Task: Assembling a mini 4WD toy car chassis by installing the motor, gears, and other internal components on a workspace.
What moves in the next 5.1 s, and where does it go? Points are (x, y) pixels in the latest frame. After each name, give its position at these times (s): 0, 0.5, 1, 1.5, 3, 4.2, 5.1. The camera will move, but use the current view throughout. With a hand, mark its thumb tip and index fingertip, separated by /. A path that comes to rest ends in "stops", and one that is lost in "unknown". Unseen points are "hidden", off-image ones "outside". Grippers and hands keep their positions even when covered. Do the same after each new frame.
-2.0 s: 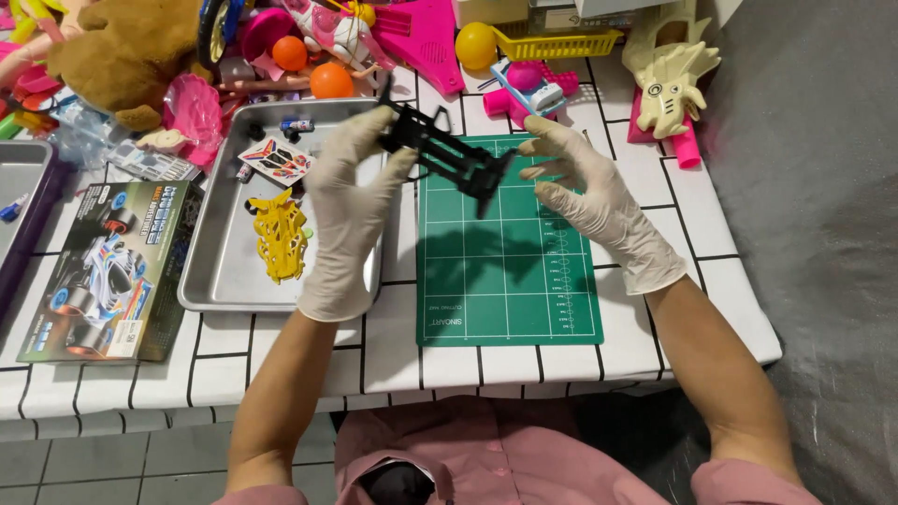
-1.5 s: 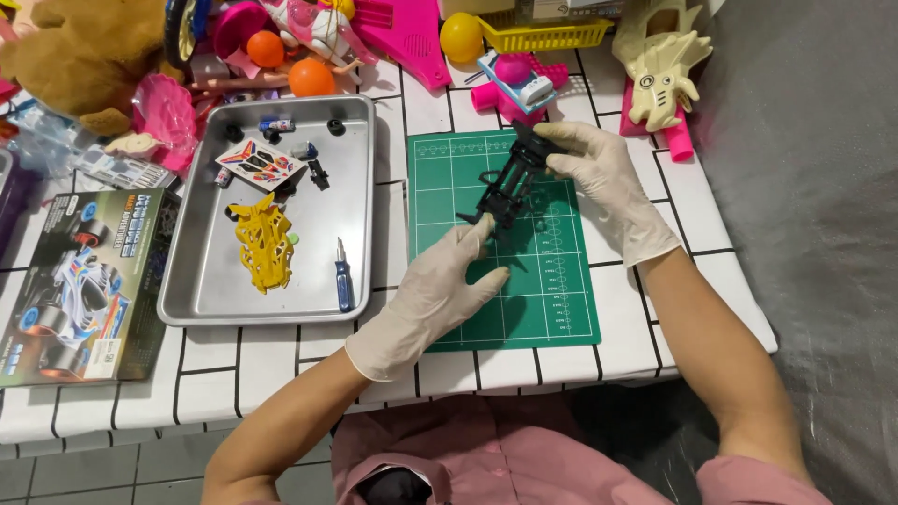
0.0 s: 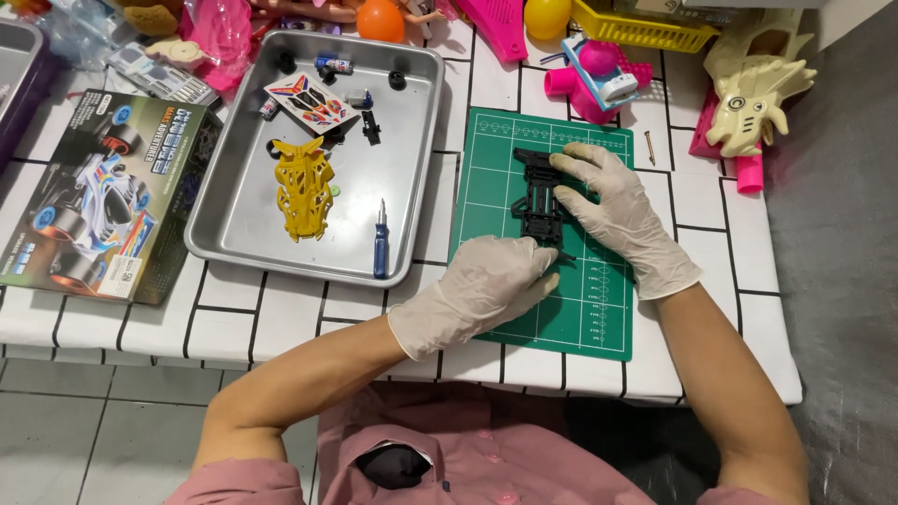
colorful sticker sheet: (310, 102) (299, 99) (290, 96) (312, 88) (309, 95) stops
yellow car body shell: (303, 188) (303, 188) (303, 188) (303, 188) (259, 211) (267, 196) (267, 196)
left hand: (551, 279)/(539, 266) (372, 78)/(370, 61) (352, 151)/(367, 114) (292, 108)/(303, 70) (307, 180)/(288, 168) (529, 173)/(555, 145) (536, 170)/(546, 150)
right hand: (554, 188)/(552, 156) (562, 191)/(559, 158) (563, 192)/(558, 160) (561, 193)/(554, 161) (559, 196)/(552, 167) (564, 179)/(564, 162) (546, 171)/(545, 166)

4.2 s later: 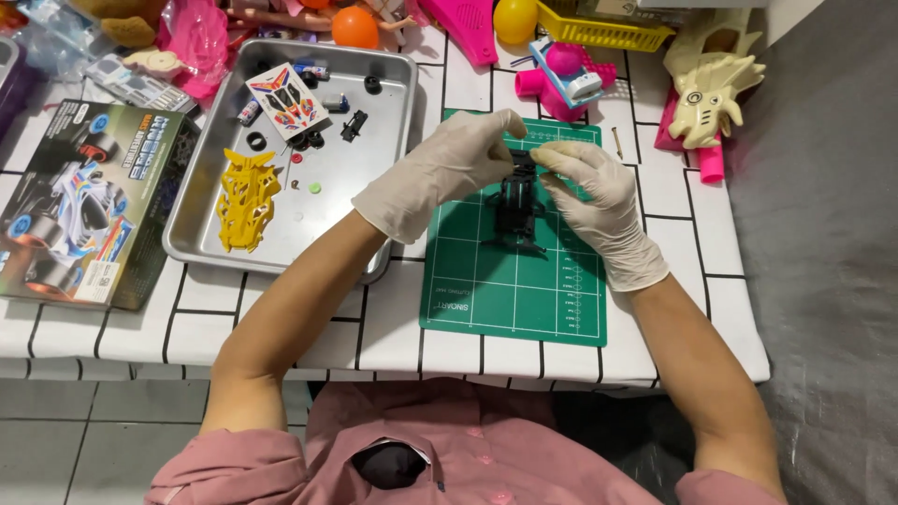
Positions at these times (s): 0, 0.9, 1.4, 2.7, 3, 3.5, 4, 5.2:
left hand: (501, 167)/(524, 140) (509, 165)/(518, 145) (503, 197)/(496, 156) (498, 201)/(501, 169) (497, 201)/(501, 169) (499, 202)/(496, 179) (498, 192)/(494, 180) (474, 161)/(472, 165)
right hand: (534, 171)/(532, 154) (517, 165)/(515, 159) (524, 155)/(522, 156) (529, 160)/(509, 160) (526, 164)/(511, 167) (524, 169)/(519, 169) (528, 164)/(525, 156) (544, 154)/(538, 146)

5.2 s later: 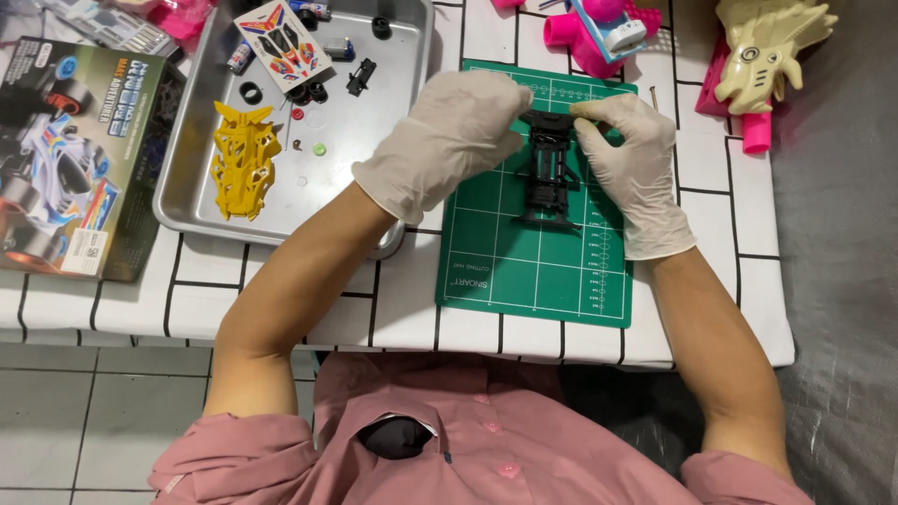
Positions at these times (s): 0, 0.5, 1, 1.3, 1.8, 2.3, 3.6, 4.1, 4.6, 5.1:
black toy car chassis: (549, 170) (549, 170) (549, 170) (549, 170) (549, 170) (549, 170) (544, 162) (543, 162) (544, 164) (535, 158)
left hand: (499, 124)/(497, 129) (310, 118)/(317, 106) (305, 147)/(296, 134) (323, 120)/(325, 102) (571, 156)/(582, 119) (572, 166)/(574, 129) (513, 229)/(531, 132) stops
right hand: (578, 117)/(572, 108) (604, 111)/(596, 105) (607, 110)/(599, 103) (610, 108)/(605, 100) (571, 161)/(584, 147) (553, 160)/(568, 147) (545, 176)/(538, 173) (550, 178)/(535, 175) (549, 186)/(533, 174) (545, 181)/(529, 162)

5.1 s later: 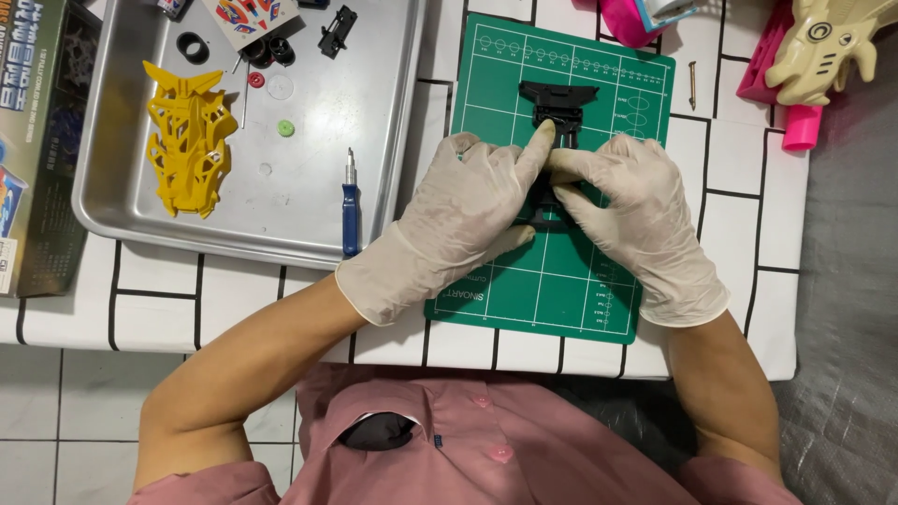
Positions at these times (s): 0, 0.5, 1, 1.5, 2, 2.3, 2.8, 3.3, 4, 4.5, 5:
right hand: (562, 184)/(547, 163) (559, 178)/(547, 146) (562, 169)/(544, 135) (557, 170)/(544, 135) (553, 183)/(551, 131) (553, 180)/(557, 118) (550, 184)/(552, 120) (555, 187)/(549, 119) (552, 182)/(551, 114) (567, 179)/(559, 110) (567, 183)/(555, 119)

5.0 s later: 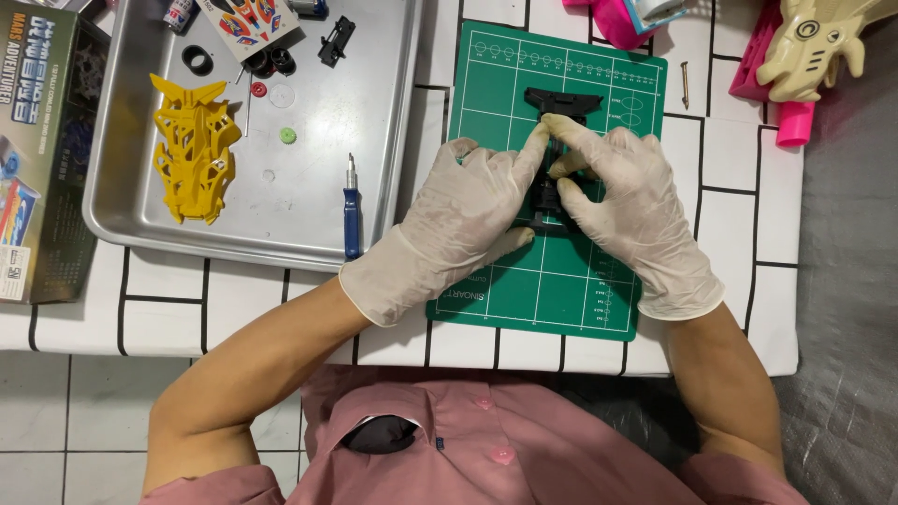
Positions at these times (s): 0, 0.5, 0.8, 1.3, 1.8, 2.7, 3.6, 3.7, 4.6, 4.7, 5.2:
left hand: (523, 238)/(540, 126) (525, 236)/(540, 127) (527, 234)/(540, 133) (530, 237)/(537, 139) (525, 234)/(538, 134) (523, 235)/(538, 131) (525, 237)/(539, 130) (527, 237)/(540, 130) (216, 38)/outside (233, 59)/outside (230, 75)/(251, 46)
right hand: (563, 183)/(549, 120) (564, 182)/(550, 120) (565, 181)/(548, 115) (564, 178)/(543, 115) (573, 179)/(553, 116) (585, 171)/(564, 108) (588, 169)/(564, 109) (597, 163)/(579, 102) (651, 132)/(639, 81) stops

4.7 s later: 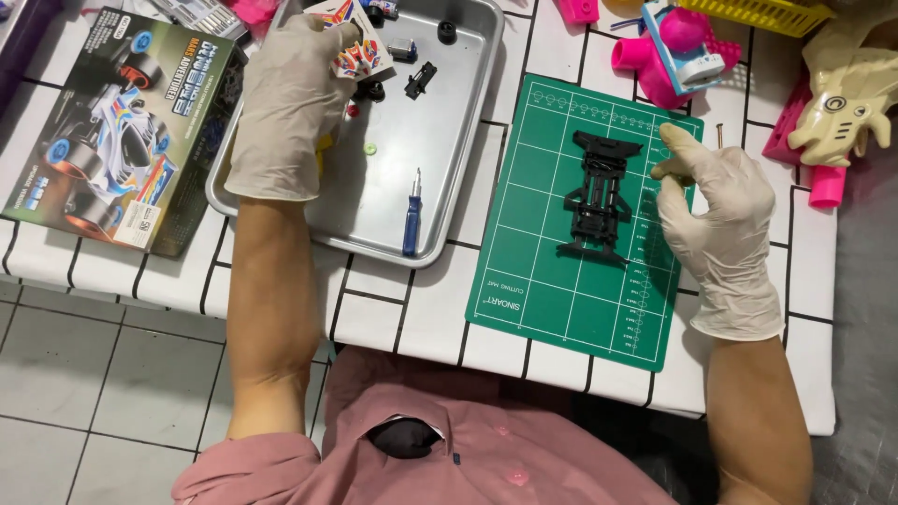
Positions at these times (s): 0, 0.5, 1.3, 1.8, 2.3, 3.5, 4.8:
colorful sticker sheet: (354, 43) (354, 43) (334, 33) (331, 38) (326, 54) stops
left hand: (338, 86)/(353, 25) (329, 100)/(349, 80) (369, 68)/(382, 70) (373, 75)/(394, 67) (469, 126)/(513, 94) (566, 249)/(592, 159) (563, 253)/(577, 170)
right hand: (679, 173)/(669, 127) (682, 175)/(668, 129) (678, 178)/(663, 137) (680, 176)/(663, 138) (629, 186)/(634, 168) (622, 212)/(618, 178) (611, 212)/(607, 168)

